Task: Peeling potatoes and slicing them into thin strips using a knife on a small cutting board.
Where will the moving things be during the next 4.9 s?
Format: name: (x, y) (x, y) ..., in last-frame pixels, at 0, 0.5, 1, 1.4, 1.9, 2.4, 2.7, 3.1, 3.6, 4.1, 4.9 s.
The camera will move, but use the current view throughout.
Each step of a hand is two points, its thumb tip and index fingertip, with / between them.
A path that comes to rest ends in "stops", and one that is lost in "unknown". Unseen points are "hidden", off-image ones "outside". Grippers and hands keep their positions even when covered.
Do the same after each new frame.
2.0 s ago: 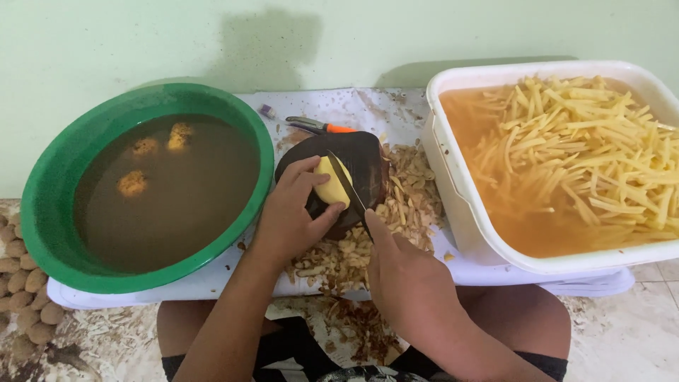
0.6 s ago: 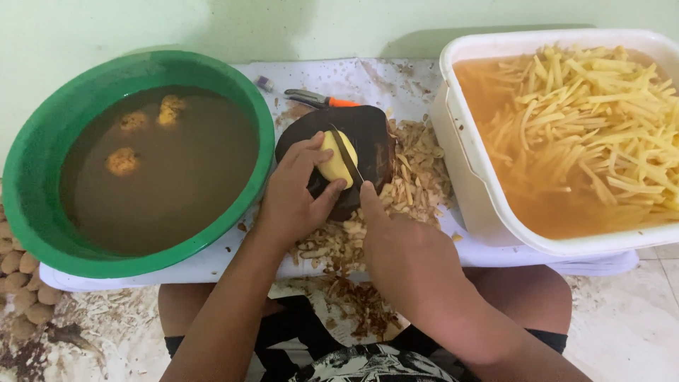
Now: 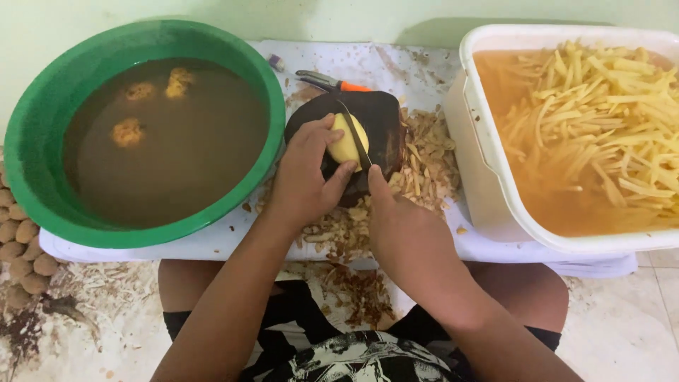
black-handled kitchen knife: (356, 140) (363, 150) (364, 151) (364, 155) (366, 155) (366, 158) (367, 162) (369, 163) (377, 176) (373, 155) (372, 164)
peeled yellow potato: (346, 139) (355, 149) (353, 147) (354, 143) (356, 142) (359, 145) (359, 146) (357, 143) (351, 141) (340, 163) (344, 160)
peeled potato half: hidden hidden hidden hidden hidden hidden hidden hidden (370, 135) (373, 130) (388, 128)
left hand: (351, 166)/(339, 135) (366, 170)/(359, 121) (366, 173)/(358, 123) (368, 172)/(356, 124) (368, 160)/(354, 124) (380, 161)/(364, 123) (376, 164)/(363, 120) (377, 161)/(359, 113) (379, 159)/(357, 103) (354, 188)/(339, 135) (352, 183)/(342, 147)
right hand: (380, 214)/(383, 167) (401, 207)/(383, 163) (403, 200)/(381, 161) (398, 213)/(378, 170) (394, 207)/(388, 169) (397, 209)/(390, 178) (397, 211)/(391, 187) (396, 212)/(391, 180) (389, 203)/(390, 182) (396, 195)/(402, 183) (401, 217)/(398, 177)

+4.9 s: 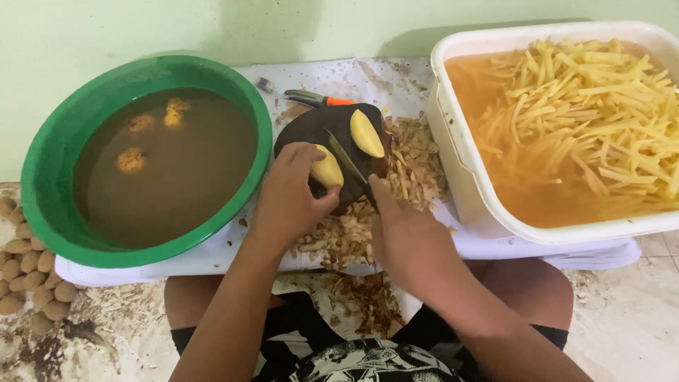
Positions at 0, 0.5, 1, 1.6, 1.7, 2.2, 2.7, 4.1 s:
black-handled kitchen knife: (352, 170) (346, 172) (340, 168) (337, 165) (337, 166) (354, 184) (361, 199) (348, 179)
left hand: (336, 189)/(322, 155) (333, 190)/(321, 158) (335, 191)/(320, 160) (335, 190)/(323, 155) (333, 193)/(335, 154) (337, 193)/(337, 157) (336, 196)/(339, 158) (331, 191)/(322, 155)
right hand: (383, 219)/(380, 180) (376, 233)/(373, 184) (369, 227)/(362, 177) (366, 213)/(356, 171) (367, 215)/(356, 172) (386, 246)/(381, 194) (403, 271)/(398, 214) (383, 249)/(377, 194)

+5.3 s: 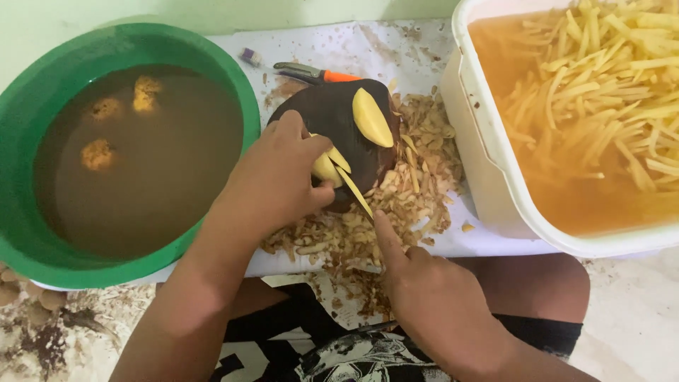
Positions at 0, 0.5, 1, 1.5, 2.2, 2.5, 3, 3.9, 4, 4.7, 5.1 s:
black-handled kitchen knife: (353, 193) (341, 174) (350, 184) (345, 180) (357, 190) (424, 171) (367, 148) (353, 116) (366, 120) (356, 171) (356, 170)
thin potato slice: (354, 191) (340, 171) (340, 169) (339, 171) (373, 209) (373, 210) (367, 195) hidden hidden hidden hidden
left hand: (323, 184)/(324, 152) (322, 184)/(332, 143) (323, 182)/(332, 148) (328, 182)/(336, 154) (321, 189)/(327, 128) (326, 173)/(331, 152) (299, 177)/(309, 155) (344, 188)/(321, 137) (345, 182)/(324, 138) (337, 188)/(319, 134) (337, 181)/(319, 135)
right hand: (394, 270)/(390, 212) (371, 230)/(364, 179) (364, 216)/(362, 187) (362, 222)/(361, 169) (392, 251)/(382, 198) (438, 248)/(444, 202) (376, 213)/(395, 155) (363, 178)/(376, 141) (378, 186)/(390, 148) (388, 228)/(378, 186) (384, 225)/(377, 182)

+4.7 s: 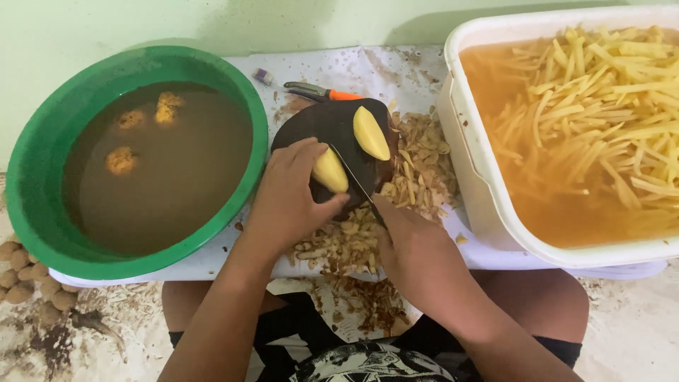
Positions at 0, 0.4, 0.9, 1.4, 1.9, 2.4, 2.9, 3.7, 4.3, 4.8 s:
black-handled kitchen knife: (358, 184) (358, 182) (373, 190) (357, 203) (357, 208) (354, 210) (347, 194) (343, 194) (344, 195) (355, 212)
left hand: (340, 199)/(325, 148) (340, 193)/(325, 149) (339, 197)/(332, 160) (339, 198)/(332, 157) (331, 200)/(320, 164) (331, 197)/(321, 163) (333, 198)/(321, 166) (330, 196)/(335, 165) (329, 196)/(331, 178) (329, 198)/(330, 178)
right hand: (386, 237)/(378, 198) (382, 234)/(377, 194) (398, 246)/(393, 200) (393, 269)/(387, 231) (389, 273)/(383, 233) (386, 279)/(380, 231) (380, 272)/(375, 221) (367, 248)/(357, 207) (368, 252)/(360, 206) (391, 292)/(383, 238)

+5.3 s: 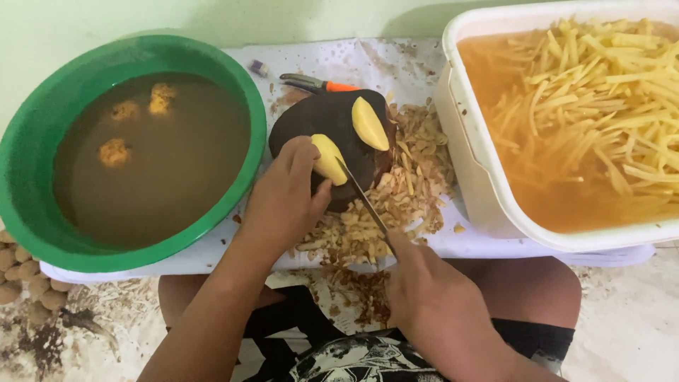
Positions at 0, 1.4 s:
black-handled kitchen knife: (366, 202) (336, 182)
right hand: (399, 273)/(398, 232) (355, 233)/(349, 195)

